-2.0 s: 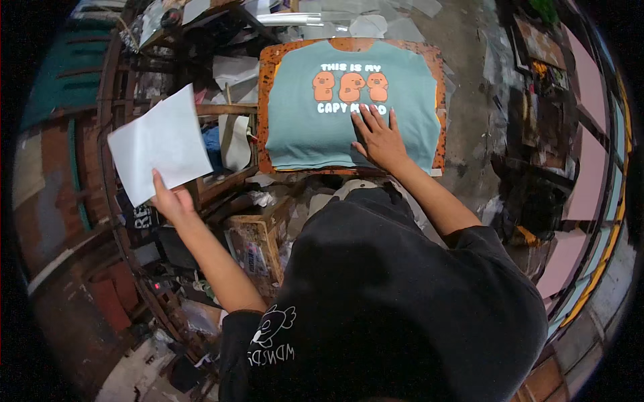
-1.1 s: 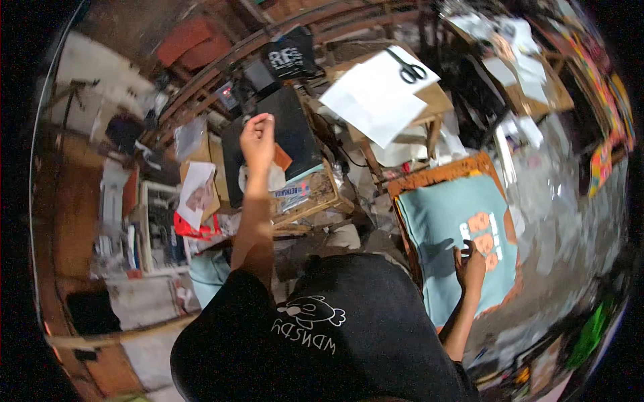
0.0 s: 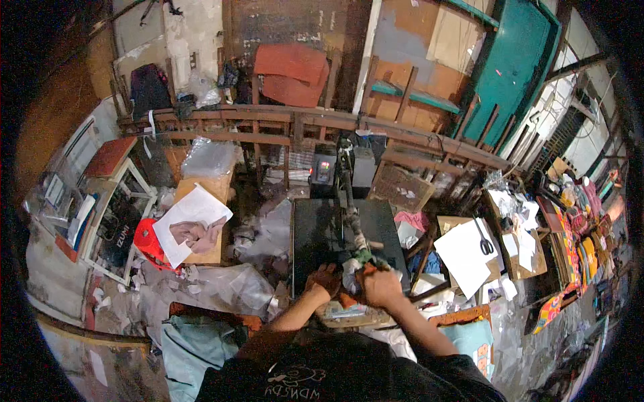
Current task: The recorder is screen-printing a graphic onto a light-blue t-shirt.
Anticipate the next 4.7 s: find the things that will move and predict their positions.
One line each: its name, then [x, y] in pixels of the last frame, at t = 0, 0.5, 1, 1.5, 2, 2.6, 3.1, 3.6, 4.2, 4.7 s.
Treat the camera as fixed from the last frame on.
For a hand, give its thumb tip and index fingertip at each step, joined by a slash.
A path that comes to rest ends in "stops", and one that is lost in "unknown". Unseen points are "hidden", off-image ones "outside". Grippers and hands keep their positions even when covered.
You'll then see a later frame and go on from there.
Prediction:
orange cloth: [349, 297] [371, 255] [376, 210] [399, 214] [382, 336] [354, 246] [343, 253] [338, 243] [393, 291] [382, 162]
black heat press lid with rag-wrapped lever: [344, 244] [355, 240] [377, 214] [371, 216] [362, 214] stops
left hand: [337, 280]/[335, 267] [366, 252]/[345, 235] [367, 209]/[347, 194] [393, 189]/[387, 190] [353, 322]/[371, 328] [283, 353]/[290, 351] [264, 340]/[262, 338] [247, 334]/[255, 330] [288, 295]/[288, 291] [288, 300]/[289, 297]
right hand: [363, 291]/[369, 286] [386, 193]/[388, 168] [406, 128]/[412, 106] [461, 297]/[468, 282] [389, 336]/[386, 322] [343, 251]/[343, 242] [348, 255]/[346, 250] [331, 232]/[333, 226] [401, 279]/[401, 277] [395, 179]/[398, 174]

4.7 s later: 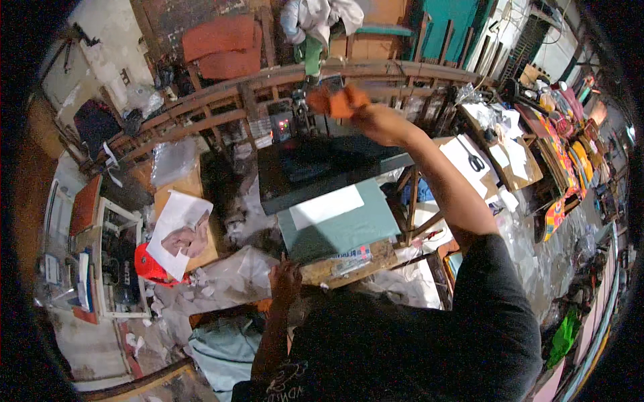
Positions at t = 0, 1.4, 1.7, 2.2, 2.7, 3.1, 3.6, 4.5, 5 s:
white paper sheet: [327, 207] [354, 225] [443, 278] [481, 276] [504, 274] [516, 272] [510, 277] [495, 277] [495, 277]
light-blue printed t-shirt: [337, 221] [361, 232] [438, 284] [495, 295] [555, 261] [518, 277] [511, 282] [489, 284] [484, 284]
orange cloth: [337, 102] [350, 146] [350, 146] [350, 146] [350, 146] [350, 146] [350, 146] hidden hidden
left hand: [291, 271]/[291, 267] [274, 265]/[275, 255] [333, 237]/[334, 226] [527, 207]/[526, 204] [548, 199]/[547, 195] [495, 236]/[495, 233] [485, 244]/[486, 240] [444, 250]/[442, 241] [443, 242]/[439, 240]
right hand: [357, 116]/[359, 109] [447, 247]/[447, 237] [508, 320]/[507, 312] [550, 331]/[548, 330] [575, 318]/[572, 315] [516, 339]/[512, 338] [503, 347]/[503, 344] [478, 333]/[476, 339] [472, 345]/[464, 349]

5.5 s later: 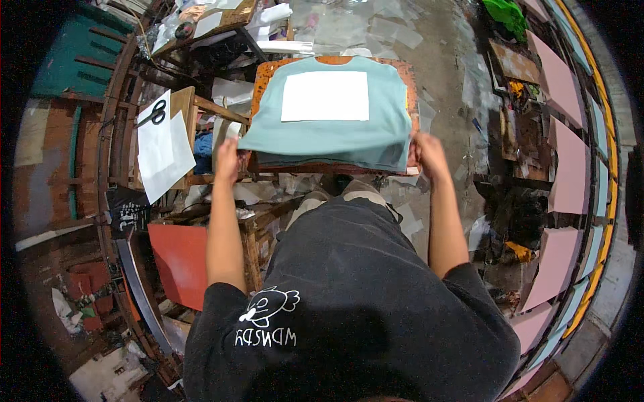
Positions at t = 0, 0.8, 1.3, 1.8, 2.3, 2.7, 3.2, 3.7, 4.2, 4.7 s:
white paper sheet: [325, 96] [331, 88] [328, 83] [330, 97] stops
light-blue printed t-shirt: [328, 111] [329, 100] [327, 96] [331, 114] [332, 115] [312, 137] stops
light-blue printed t-shirt: hidden hidden hidden hidden hidden hidden [324, 372] [325, 367] [329, 375] [325, 401]
left hand: [237, 136]/[243, 143] [239, 134]/[245, 137] [217, 118]/[227, 117] [246, 151]/[250, 157] [260, 157]/[251, 154] [298, 215]/[292, 209] [291, 348]/[289, 357] [284, 363]/[288, 362] [305, 401]/[299, 401] outside
right hand: [414, 133]/[413, 144] [437, 122]/[434, 129] [443, 120]/[438, 131] [418, 155]/[419, 166] [410, 165]/[417, 166] [331, 190]/[329, 179] [324, 201]/[324, 194] [297, 300]/[289, 297] [317, 369]/[308, 366] [309, 375]/[299, 367]

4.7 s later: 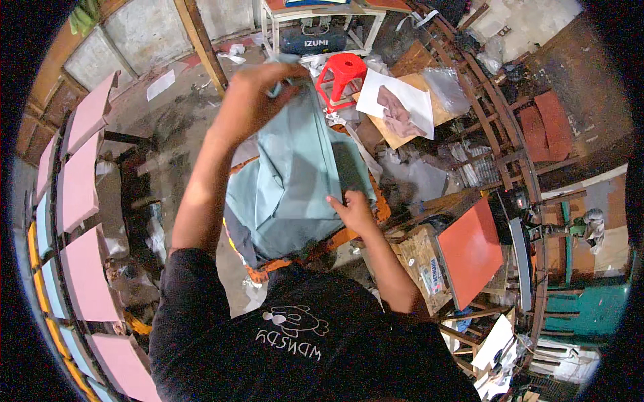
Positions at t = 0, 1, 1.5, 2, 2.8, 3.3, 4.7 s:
white paper sheet: [493, 345] [493, 345] [493, 345] [493, 345] [493, 345] [493, 345] [479, 267]
light-blue printed t-shirt: [294, 166] [485, 363] [489, 346] [517, 284] [484, 270] [460, 312] [460, 312]
left hand: [294, 88]/[301, 73] [441, 241]/[442, 240] [503, 208]/[502, 202] [477, 201]/[480, 200] [429, 225]/[430, 221] [380, 255]/[376, 250] [463, 243]/[459, 238]
right hand: [330, 200]/[345, 204] [482, 365]/[485, 363] [521, 352]/[521, 349] [509, 321]/[515, 319] [458, 317]/[461, 316] [461, 336]/[453, 329] [466, 287]/[461, 291]

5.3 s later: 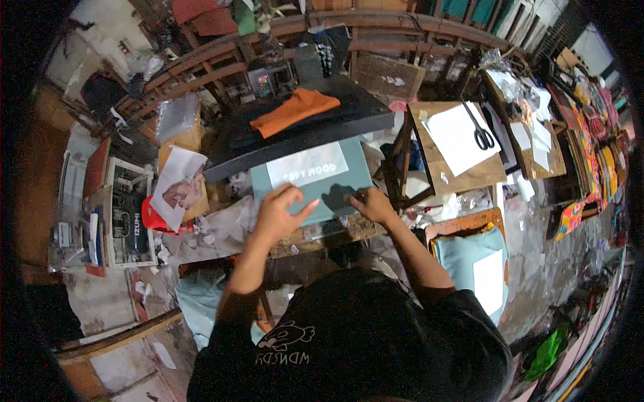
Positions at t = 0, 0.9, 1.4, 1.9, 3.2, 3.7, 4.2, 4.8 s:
white paper sheet: [489, 283] [489, 283] [489, 283] [489, 283] [499, 270] [464, 129] [458, 147] [458, 147]
black heat press lid with rag-wrapped lever: [297, 129] [308, 166] stops
left hand: [313, 204]/[299, 200] [326, 226]/[312, 197] [357, 241]/[355, 216] [421, 317]/[441, 308] [498, 260]/[499, 248] [450, 127]/[442, 112] [364, 131]/[355, 127] [301, 204]/[302, 198]
right hand: [349, 199]/[359, 197] [391, 301]/[395, 298] [469, 311]/[463, 316] [485, 303]/[479, 304] [476, 299]/[469, 300] [462, 304]/[458, 306] [456, 290]/[452, 291] [316, 220]/[320, 200]

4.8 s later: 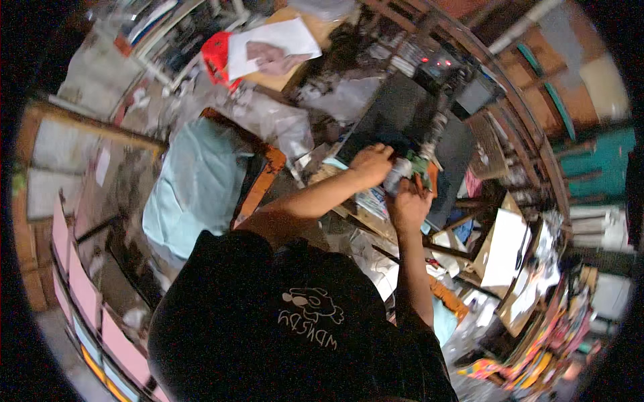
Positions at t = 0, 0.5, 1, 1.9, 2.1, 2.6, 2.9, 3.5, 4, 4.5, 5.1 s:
light-blue printed t-shirt: [372, 191] [372, 191] [372, 191] [372, 191] [372, 191] [372, 191] [372, 191] [372, 191] [422, 168] [405, 166] [417, 173]
orange cloth: [431, 179] [408, 173] [466, 125] [415, 241] [439, 211] [411, 148] [399, 142] [377, 131] [489, 241] [442, 118] [443, 116]
black heat press lid with rag-wrapped lever: [411, 146] [407, 136] [454, 128] stops
left hand: [380, 170]/[382, 166] [400, 158]/[396, 153] [462, 122]/[449, 97] [446, 223]/[465, 206] [355, 222]/[357, 221] [289, 180]/[295, 185] [283, 161]/[288, 167] [314, 154]/[320, 164] [326, 164]/[331, 157] [313, 159]/[317, 162] [307, 144]/[306, 147]
right hand: [386, 194]/[402, 183] [441, 188]/[456, 170] [555, 37]/[568, 25] [444, 235]/[438, 230] [437, 214]/[438, 211] [393, 141]/[403, 133] [421, 123]/[431, 120] [381, 148]/[387, 135] [516, 247]/[511, 240] [488, 125]/[486, 136] [426, 222]/[416, 222]

